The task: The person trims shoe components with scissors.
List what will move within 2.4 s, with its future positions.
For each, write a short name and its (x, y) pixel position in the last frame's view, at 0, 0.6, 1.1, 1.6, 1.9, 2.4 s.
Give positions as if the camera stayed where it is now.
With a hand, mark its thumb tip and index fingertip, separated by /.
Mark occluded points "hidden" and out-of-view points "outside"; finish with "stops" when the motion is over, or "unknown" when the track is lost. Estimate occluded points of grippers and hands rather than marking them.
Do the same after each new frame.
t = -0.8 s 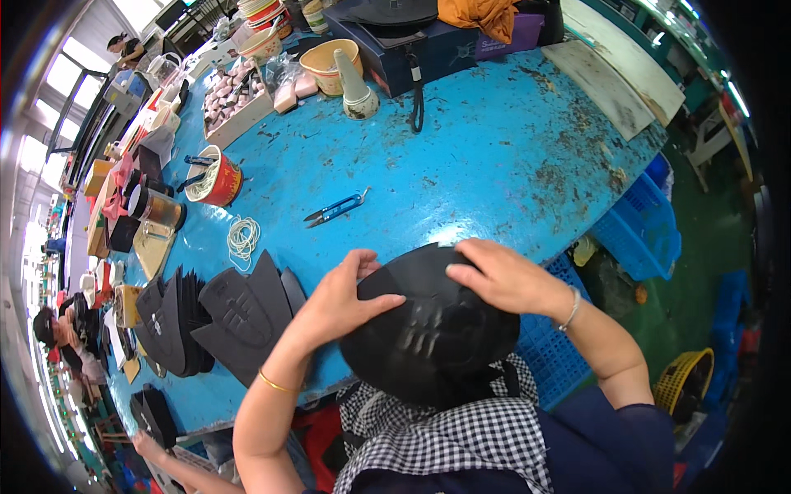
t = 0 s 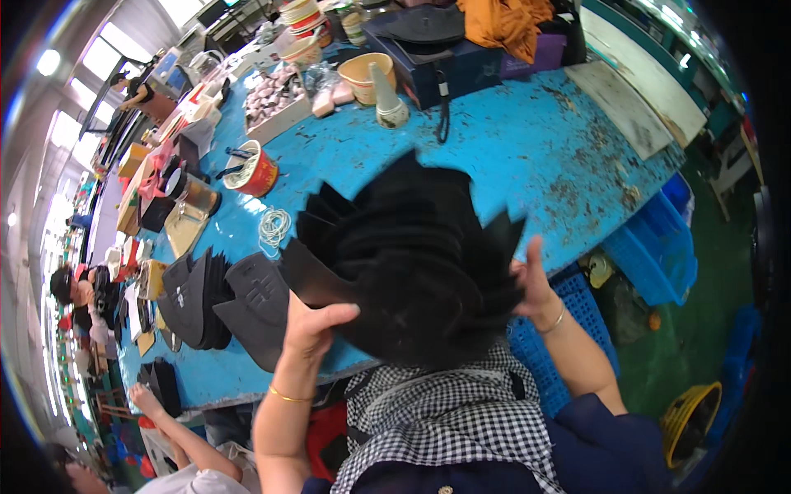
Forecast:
thick stack of black shoe uppers: (405, 266) (408, 262) (431, 255) (410, 228) (407, 258) (425, 262)
left hand: (367, 312)/(353, 267) (391, 293)/(318, 249) (402, 290)/(366, 254) (396, 283)/(380, 258) (394, 304)/(380, 275) (393, 286)/(357, 252)
right hand: (542, 237)/(464, 232) (481, 299)/(497, 169) (508, 211)/(499, 192) (458, 275)/(470, 202) (465, 299)/(486, 184) (496, 208)/(489, 171)

